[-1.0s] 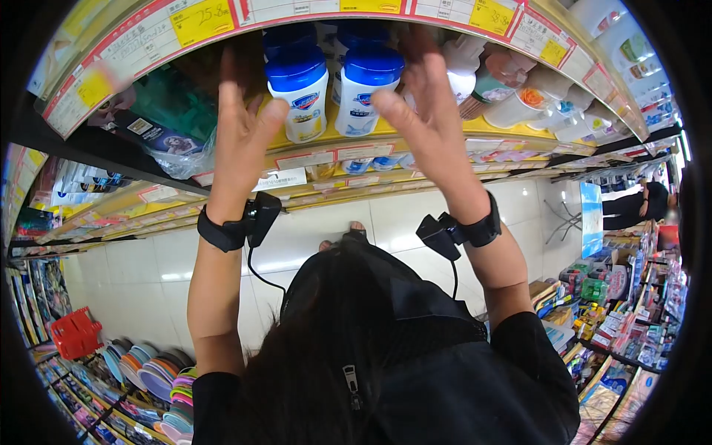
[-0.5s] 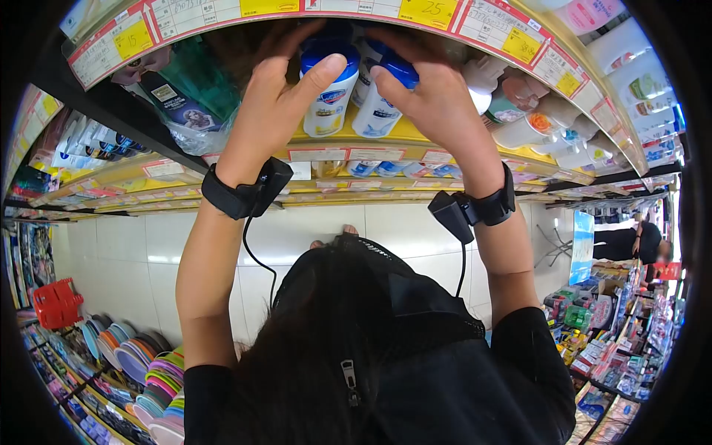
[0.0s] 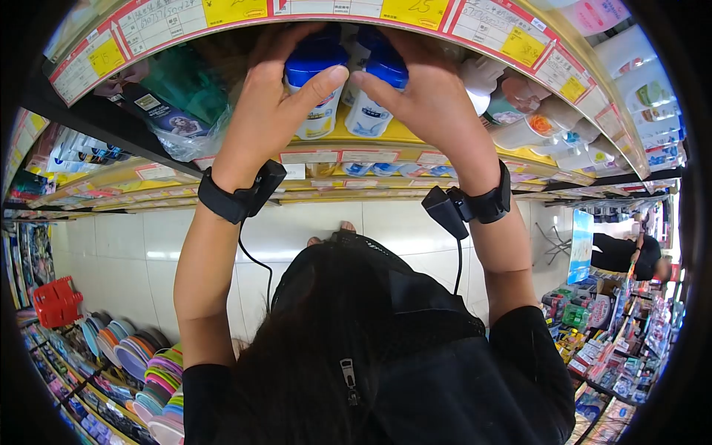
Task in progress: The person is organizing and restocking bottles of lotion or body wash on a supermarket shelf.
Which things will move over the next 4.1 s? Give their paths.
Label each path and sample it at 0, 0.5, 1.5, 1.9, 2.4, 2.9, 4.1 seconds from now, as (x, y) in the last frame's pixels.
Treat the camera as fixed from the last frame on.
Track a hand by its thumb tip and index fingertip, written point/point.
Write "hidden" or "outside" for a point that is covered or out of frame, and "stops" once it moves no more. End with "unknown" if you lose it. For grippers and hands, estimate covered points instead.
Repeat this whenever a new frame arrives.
white body wash bottle with blue cap and yellow label: (315, 92) (315, 93) (267, 96) (265, 99) (262, 95) (260, 93) (254, 96)
white body wash bottle with blue cap and pale blue label: (376, 95) (382, 93) (400, 100) (405, 103) (419, 86) (419, 86) (387, 105)
white body wash bottle with blue cap and yellow label: (313, 42) (313, 42) (313, 42) (313, 42) (313, 42) (303, 82) (312, 91)
left hand: (344, 74)/(320, 30) (298, 117)/(259, 81) (280, 126)/(260, 106) (279, 127)/(257, 105) (282, 114)/(258, 92) (277, 114)/(244, 82) (259, 155)/(231, 126)
right hand: (364, 80)/(374, 27) (390, 112)/(437, 52) (385, 126)/(405, 95) (400, 137)/(421, 116) (324, 71)/(332, 36) (304, 73)/(309, 24) (373, 70)/(396, 31)

